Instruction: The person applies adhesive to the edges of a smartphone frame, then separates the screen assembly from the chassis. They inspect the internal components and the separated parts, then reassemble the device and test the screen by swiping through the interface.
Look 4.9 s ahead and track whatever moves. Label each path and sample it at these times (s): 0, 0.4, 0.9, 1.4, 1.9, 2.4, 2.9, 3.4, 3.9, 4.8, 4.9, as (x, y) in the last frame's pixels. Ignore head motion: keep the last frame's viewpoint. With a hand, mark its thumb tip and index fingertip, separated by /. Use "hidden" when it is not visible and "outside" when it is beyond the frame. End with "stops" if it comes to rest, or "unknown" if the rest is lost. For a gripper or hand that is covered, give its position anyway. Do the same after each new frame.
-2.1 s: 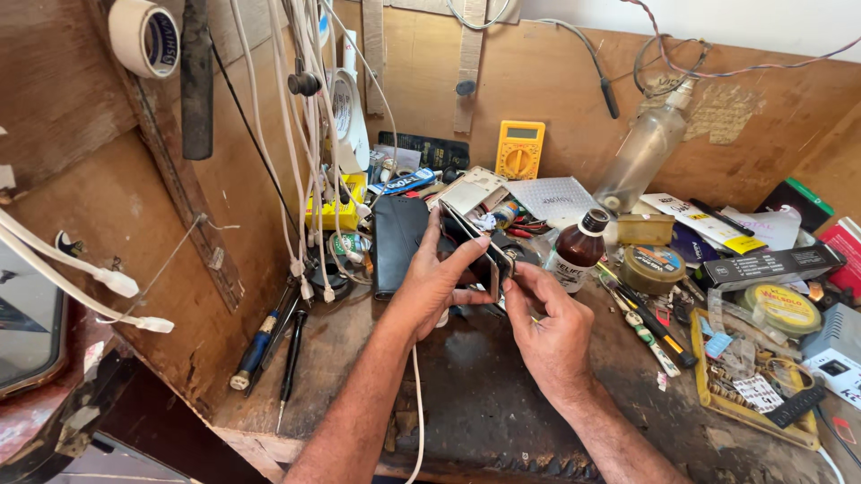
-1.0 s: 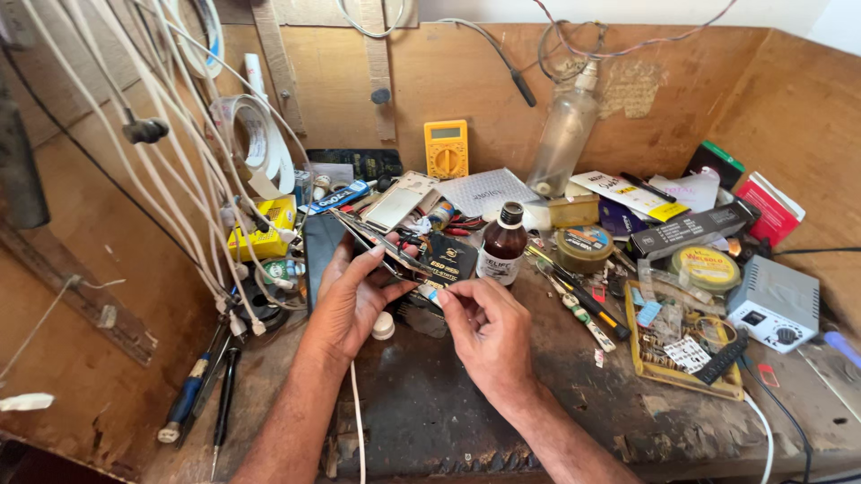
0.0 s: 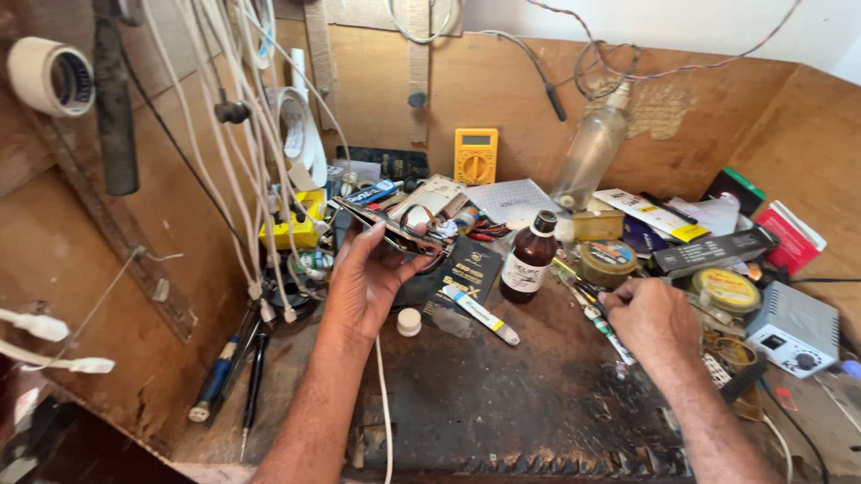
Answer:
phone screen assembly with blue backing: (387, 231) (387, 228) (400, 244) (399, 243) (400, 243) (403, 247) (405, 249) (406, 251) stops
grey phone chassis: (396, 226) (395, 223) (408, 239) (407, 237) (409, 236) (411, 242) (413, 243) (414, 246) stops
blade tool with white and yellow handle: (480, 313) (480, 313) (483, 307) (485, 288) (494, 282) (464, 296) (459, 288) (468, 291) (502, 308) (465, 293) (465, 292)
left hand: (379, 228)/(387, 206) (386, 227)/(384, 202) (404, 240)/(392, 208) (403, 240)/(390, 211) (396, 243)/(400, 215) (408, 245)/(402, 218) (411, 247)/(398, 217) (408, 247)/(404, 221) (402, 246)/(404, 224) (412, 250)/(407, 222) (415, 252)/(406, 220)
right hand: (602, 301)/(615, 304) (556, 295)/(557, 290) (486, 309)/(497, 312) (492, 300)/(495, 286) (498, 295)/(496, 277) (467, 316)/(464, 283) (463, 320)/(459, 284) (472, 328)/(467, 291) (483, 310)/(487, 284) (467, 331)/(465, 291) (468, 328)/(466, 290)

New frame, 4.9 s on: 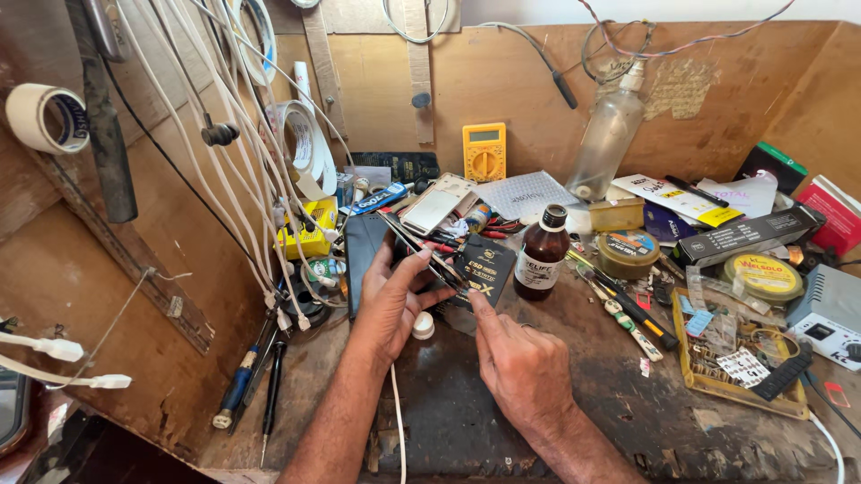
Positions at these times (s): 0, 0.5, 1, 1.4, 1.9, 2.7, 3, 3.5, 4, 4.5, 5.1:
blade tool with white and yellow handle: (468, 293) (473, 288) (464, 294) (476, 290) (472, 293) (479, 295) (477, 297) (530, 327) (571, 316) (574, 275) (579, 281)
brown bottle with white label: (541, 255) (541, 255) (541, 255) (541, 255) (541, 255) (541, 255) (541, 255) (541, 255) (541, 255) (541, 255) (548, 225)
left hand: (422, 254)/(414, 222) (422, 257)/(417, 224) (420, 255)/(412, 223) (426, 258)/(416, 223) (423, 258)/(417, 226) (426, 257)/(422, 227) (426, 258)/(422, 226) (428, 257)/(421, 221) (434, 263)/(414, 216) (430, 257)/(409, 210) (415, 248)/(398, 204)
right hand: (481, 327)/(475, 289) (484, 322)/(480, 286) (477, 327)/(472, 294) (485, 325)/(481, 289) (481, 321)/(477, 294) (488, 328)/(484, 296) (485, 327)/(485, 299) (526, 326)/(534, 328) (566, 313)/(581, 315) (551, 265)/(593, 226) (523, 250)/(585, 207)

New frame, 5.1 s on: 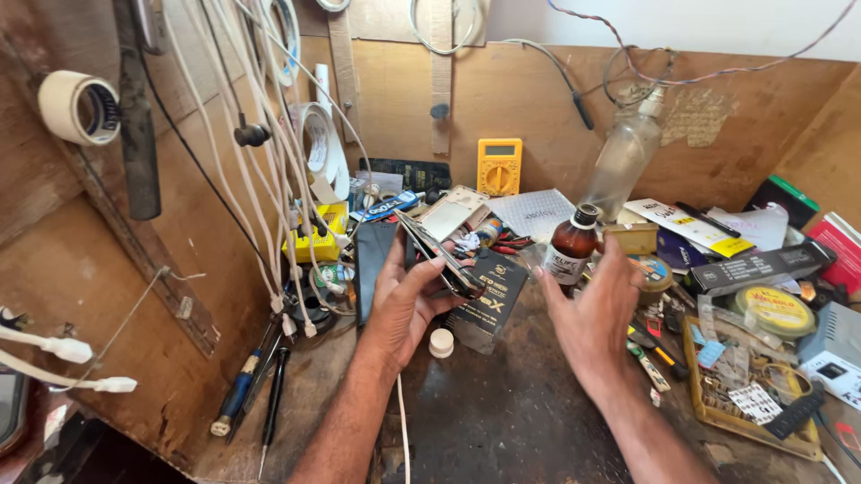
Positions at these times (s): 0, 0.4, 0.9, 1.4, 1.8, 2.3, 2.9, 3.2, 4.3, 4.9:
phone screen assembly with blue backing: (435, 258) (416, 250) (445, 246) (454, 248) (460, 258) (464, 256) (460, 255) (461, 257) (454, 280) (452, 287)
grey phone chassis: (443, 251) (424, 243) (449, 255) (457, 255) (463, 263) (467, 261) (462, 261) (464, 262) (461, 276) (459, 282)
white bottle cap: (441, 343) (441, 343) (504, 295) (486, 321) (605, 201) (588, 217) stops
left hand: (435, 262)/(418, 216) (421, 255)/(405, 217) (434, 265)/(424, 226) (432, 267)/(407, 233) (434, 264)/(423, 234) (438, 258)/(432, 233) (426, 253)/(426, 234) (432, 256)/(430, 238) (467, 273)/(427, 233) (472, 281)/(421, 239)
right hand: (541, 271)/(608, 233) (456, 352)/(469, 316) (502, 306)/(508, 278) (483, 334)/(481, 309) (596, 206)/(602, 184) (580, 220)/(582, 204) (470, 298)/(487, 242) (468, 294)/(494, 240) (505, 317)/(501, 297) (497, 331)/(496, 309)

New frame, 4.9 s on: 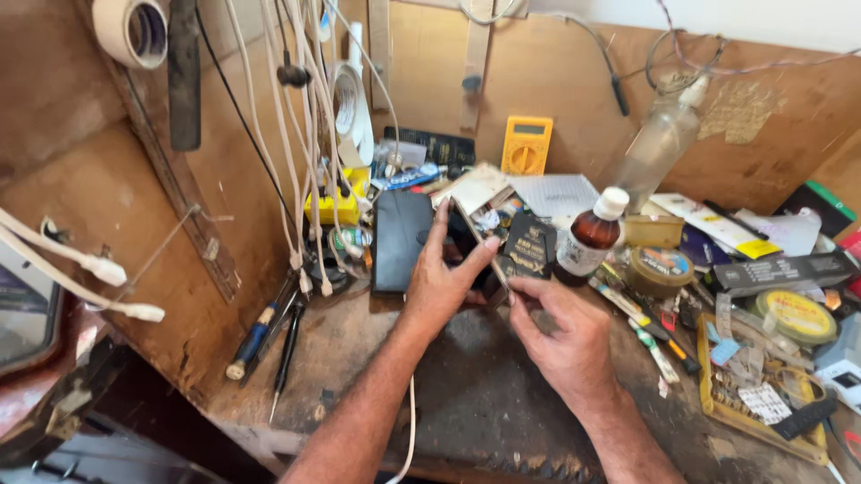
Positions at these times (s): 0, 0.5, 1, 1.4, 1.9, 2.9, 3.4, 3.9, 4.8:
phone screen assembly with blue backing: (472, 250) (477, 244) (480, 243) (484, 244) (475, 250) (476, 264) (475, 265) (491, 269) (488, 270)
grey phone chassis: (480, 246) (490, 238) (501, 238) (511, 238) (496, 234) (525, 241) (510, 252) (520, 267) (523, 267)
left hand: (493, 246)/(443, 200) (501, 255)/(455, 197) (496, 256)/(456, 197) (499, 263)/(464, 196) (471, 244)/(466, 198) (475, 233)/(494, 215) (478, 223)/(485, 210) (505, 247)/(501, 207) (503, 241)/(500, 203)
right hand: (515, 297)/(517, 276) (512, 297)/(524, 254) (530, 284)/(541, 253) (541, 274)/(546, 259) (521, 282)/(534, 263) (542, 260)/(576, 235) (516, 287)/(539, 246) (510, 281)/(516, 241) (514, 264)/(510, 229)

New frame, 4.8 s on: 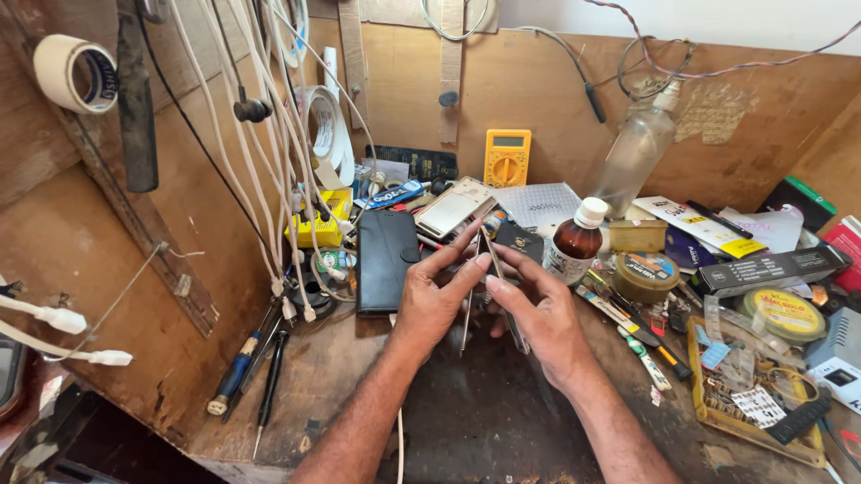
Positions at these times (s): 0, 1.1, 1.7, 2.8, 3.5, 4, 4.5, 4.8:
phone screen assembly with blue backing: (470, 293) (457, 293) (457, 294) (457, 295) (457, 296) (454, 295) (450, 288) (447, 286)
grey phone chassis: (504, 288) (510, 290) (511, 290) (514, 289) (517, 289) (518, 289) (525, 287) (526, 287)
left hand: (482, 264)/(478, 226) (477, 259)/(483, 232) (477, 257)/(482, 232) (479, 258)/(482, 235) (479, 258)/(481, 238) (476, 258)/(480, 239) (459, 245)/(463, 227) (454, 242)/(462, 226)
right hand: (494, 286)/(490, 250) (504, 286)/(494, 259) (507, 284)/(494, 259) (510, 283)/(499, 260) (516, 280)/(500, 265) (518, 278)/(502, 263) (530, 269)/(505, 262) (530, 270)/(508, 259)

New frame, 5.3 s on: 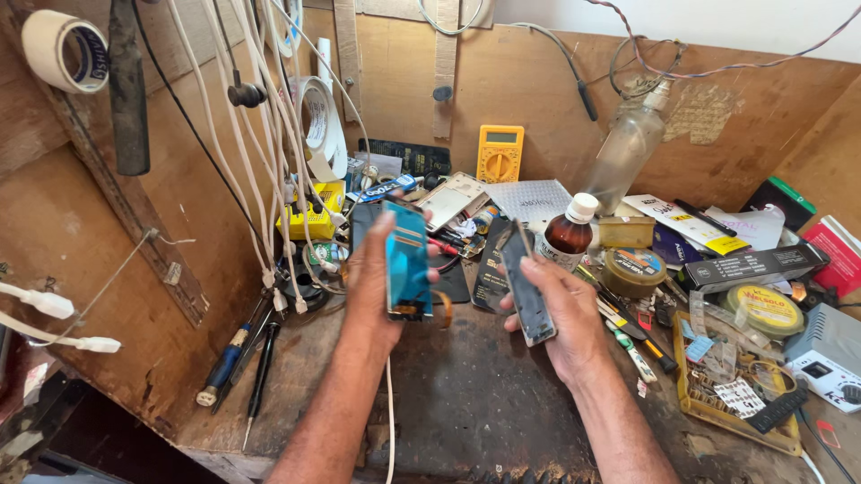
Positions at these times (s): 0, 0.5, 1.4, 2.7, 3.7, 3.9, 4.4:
phone screen assembly with blue backing: (408, 261) (429, 269) (440, 267) (443, 261) (477, 260) stops
grey phone chassis: (527, 285) (533, 284) (508, 290) (491, 225) stops
left hand: (386, 217)/(402, 204) (408, 231)/(425, 214) (431, 244)/(435, 228) (412, 241)/(417, 226) (474, 282)/(468, 273) (465, 270)/(467, 277) (452, 265)/(459, 274)
right hand: (532, 265)/(510, 258) (552, 254)/(516, 253) (504, 279)/(495, 272) (500, 252)/(499, 238) (506, 276)/(497, 275) (494, 285)/(491, 276) (497, 280)/(495, 276)

